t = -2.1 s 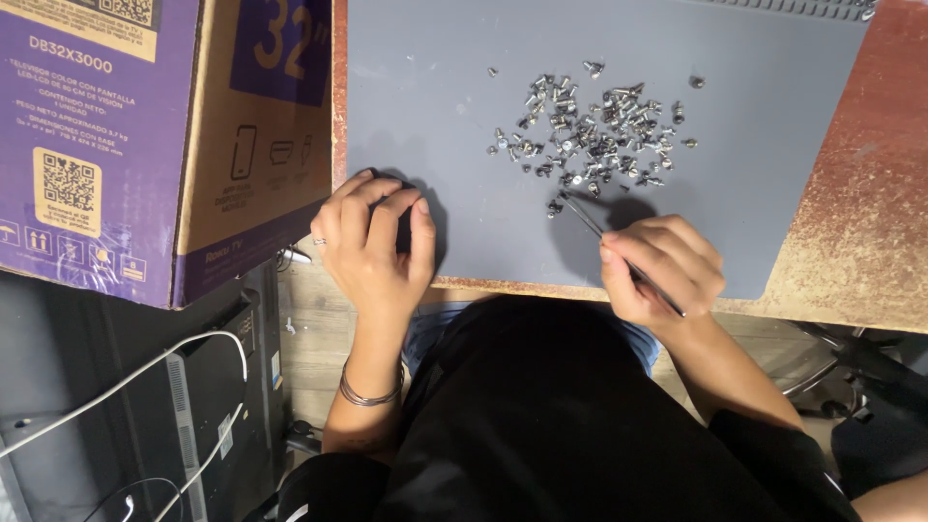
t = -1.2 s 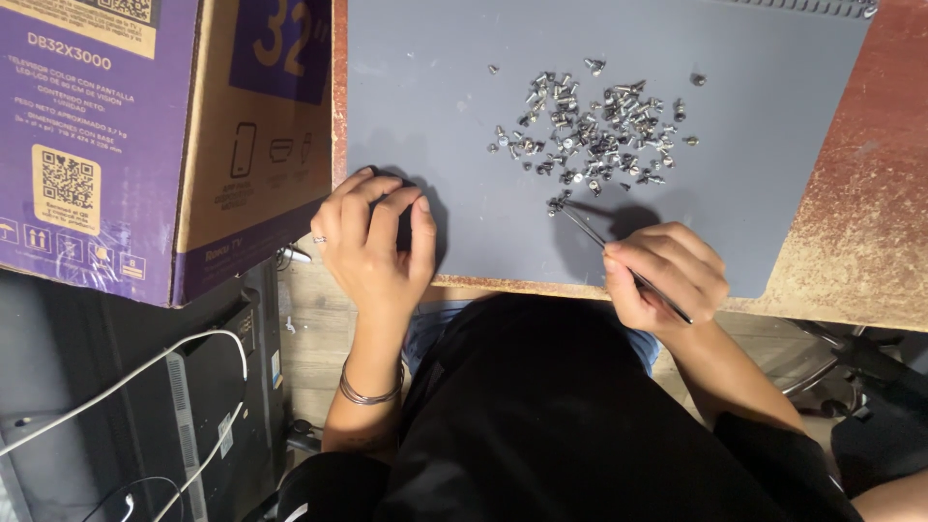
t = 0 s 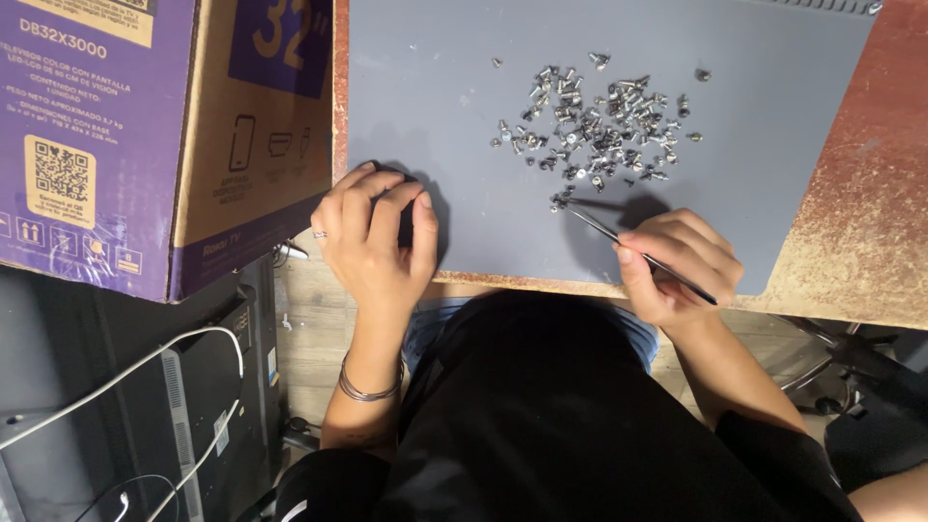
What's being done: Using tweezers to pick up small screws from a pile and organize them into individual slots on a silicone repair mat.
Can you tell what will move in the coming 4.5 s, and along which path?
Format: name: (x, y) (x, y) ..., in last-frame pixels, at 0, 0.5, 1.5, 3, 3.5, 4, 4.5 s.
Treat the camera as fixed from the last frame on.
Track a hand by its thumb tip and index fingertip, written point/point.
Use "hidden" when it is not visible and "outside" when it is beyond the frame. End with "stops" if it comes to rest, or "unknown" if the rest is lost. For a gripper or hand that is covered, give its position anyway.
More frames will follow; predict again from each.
metal tweezers: (641, 254) (626, 260) (644, 249) (637, 216) (598, 199) (608, 198) (618, 207)
right hand: (618, 242)/(622, 241) (605, 249)/(608, 250) (620, 236)/(623, 234) (608, 196)/(604, 188) (577, 180)/(569, 167) (583, 176)/(575, 163) (600, 190)/(593, 182)

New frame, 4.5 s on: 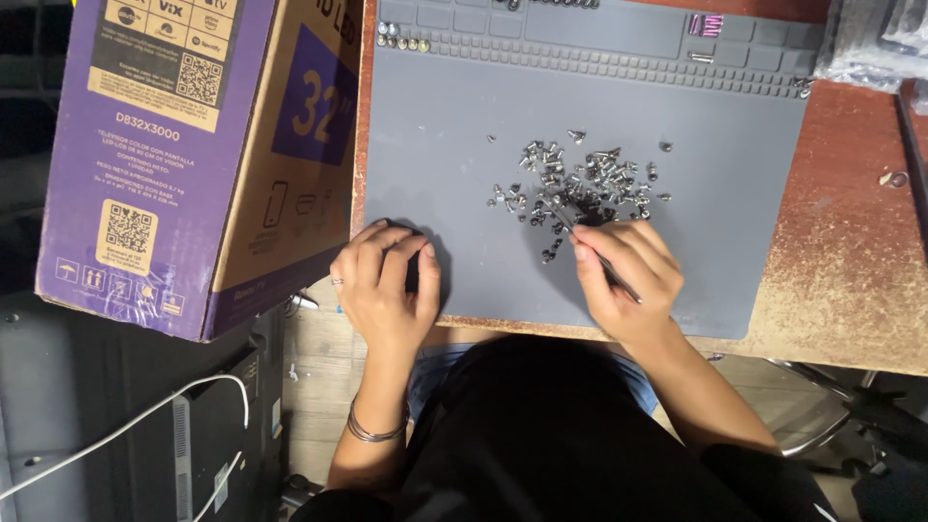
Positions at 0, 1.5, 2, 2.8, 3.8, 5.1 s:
metal tweezers: (596, 255) (595, 269) (596, 258) (848, 148) (844, 155) (613, 226)
small silver screw: hidden hidden (554, 199) (807, 82) (802, 90) (799, 90)
right hand: (579, 241)/(573, 234) (572, 247)/(567, 245) (585, 247)/(578, 243) (849, 142)/(846, 127) (846, 146)/(840, 136) (599, 221)/(593, 213)

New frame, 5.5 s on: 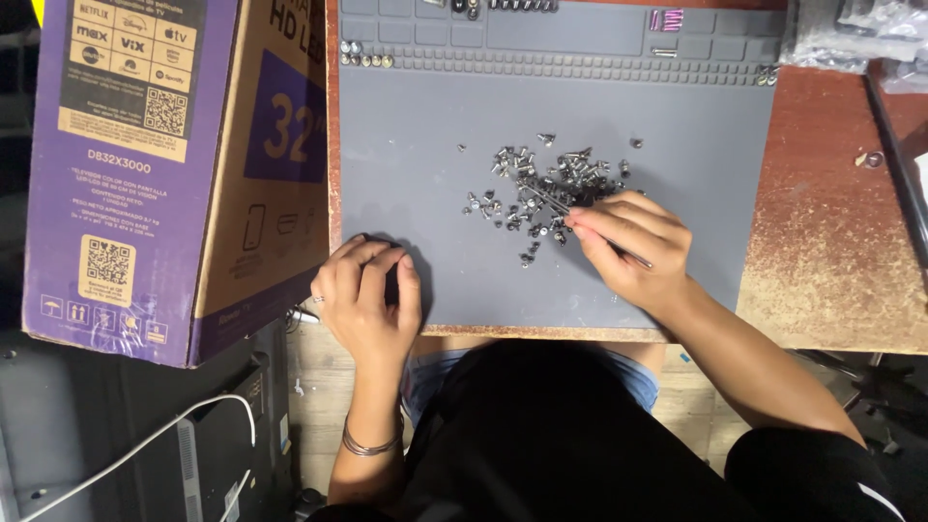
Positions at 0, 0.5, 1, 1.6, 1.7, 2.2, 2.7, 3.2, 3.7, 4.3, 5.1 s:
metal tweezers: (587, 225) (790, 148) (807, 130) (809, 165) (762, 178) (719, 189) (643, 154) (449, 76) (436, 68) (415, 68) (446, 80)
small silver screw: (523, 183) (751, 73) (774, 65) (771, 67) (771, 67) (771, 67) hidden hidden hidden hidden hidden
dark wide-head screw: (637, 142) (637, 142) (637, 142) (637, 142) (637, 142) (638, 142) (558, 108) (397, 49) (387, 47) (369, 46) (396, 58)
left hand: (405, 255)/(403, 256) (408, 254)/(407, 252) (408, 250)/(408, 247) (407, 251)/(405, 251) (407, 252)/(405, 253) (408, 250)/(406, 254) (407, 255)/(404, 256) (393, 258)/(394, 256) stops
right hand: (576, 219)/(570, 216) (781, 142)/(774, 133) (804, 118)/(804, 104) (787, 146)/(777, 136) (737, 167)/(733, 159) (706, 181)/(703, 176) (627, 145)/(621, 139) (438, 69)/(434, 67) (423, 63)/(418, 60) (401, 63)/(398, 60) (431, 74)/(429, 74)

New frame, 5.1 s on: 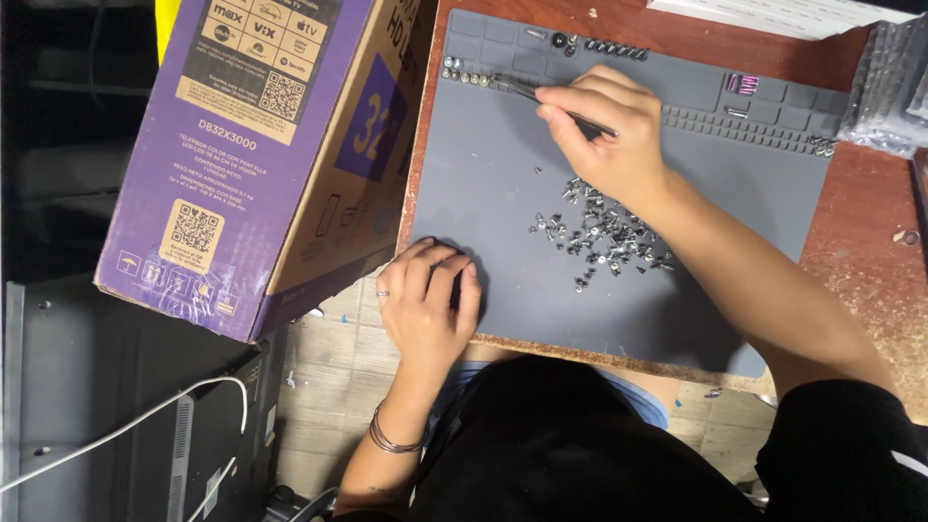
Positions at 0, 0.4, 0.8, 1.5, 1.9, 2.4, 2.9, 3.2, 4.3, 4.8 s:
metal tweezers: (555, 107) (553, 111) (553, 112) (561, 113) (676, 198) (742, 212) (784, 192) (801, 203) (802, 237) (822, 232)
right hand: (543, 100)/(541, 99) (545, 104)/(542, 103) (545, 105)/(543, 104) (553, 105)/(552, 100) (658, 193)/(658, 181) (728, 200)/(727, 193) (759, 184)/(770, 181) (770, 198)/(772, 195) (783, 230)/(775, 234) (778, 230)/(791, 226)

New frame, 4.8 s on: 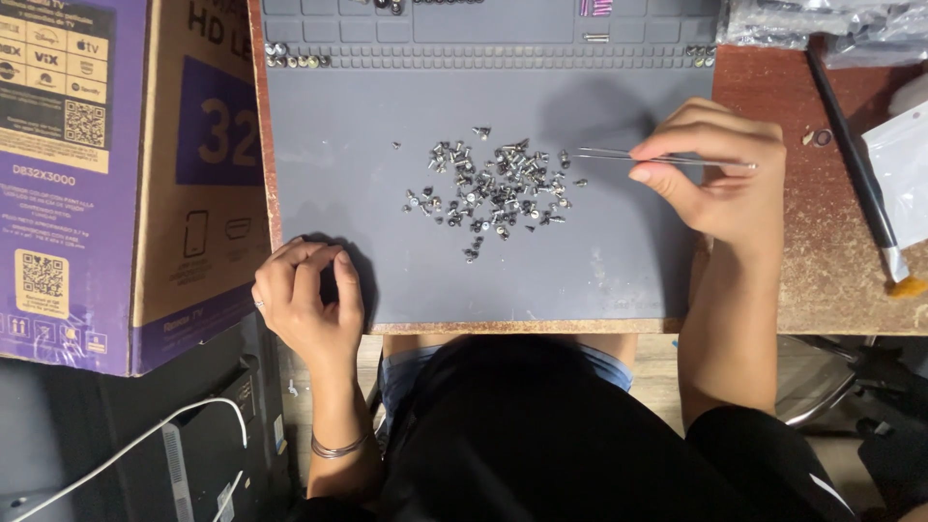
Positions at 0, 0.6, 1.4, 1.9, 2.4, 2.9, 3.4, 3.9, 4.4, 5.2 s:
metal tweezers: (666, 160) (644, 173) (639, 174) (636, 174) (649, 162) (645, 157) (642, 151) (620, 160) (608, 161) (587, 171)
right hand: (623, 166)/(636, 159) (608, 183)/(614, 179) (602, 181)/(609, 178) (596, 179)/(606, 177) (609, 162)/(621, 164) (610, 155)/(619, 155) (607, 149)/(618, 147) (586, 161)/(596, 154) (573, 164)/(583, 158) (556, 167)/(558, 162)

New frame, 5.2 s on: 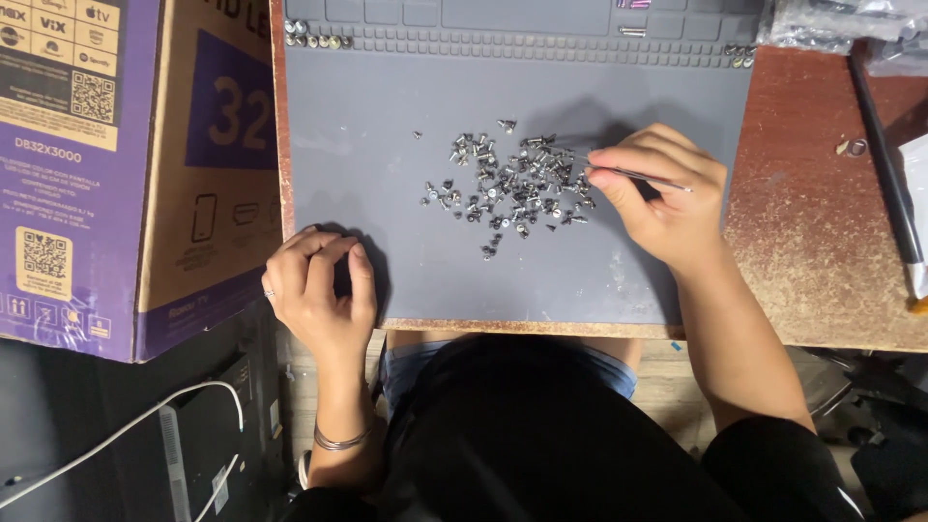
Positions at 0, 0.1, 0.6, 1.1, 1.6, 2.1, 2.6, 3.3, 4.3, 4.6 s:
metal tweezers: (621, 171) (618, 176) (601, 190) (599, 198) (605, 194) (602, 197) (598, 201) (578, 235) (568, 203) (570, 202)
right hand: (588, 166)/(590, 160) (585, 172)/(586, 166) (570, 183)/(572, 182) (565, 192)/(569, 192) (574, 186)/(576, 189) (572, 187)/(573, 189) (571, 193)/(574, 197) (561, 224)/(554, 231) (546, 199)/(544, 197) (546, 198)/(547, 197)

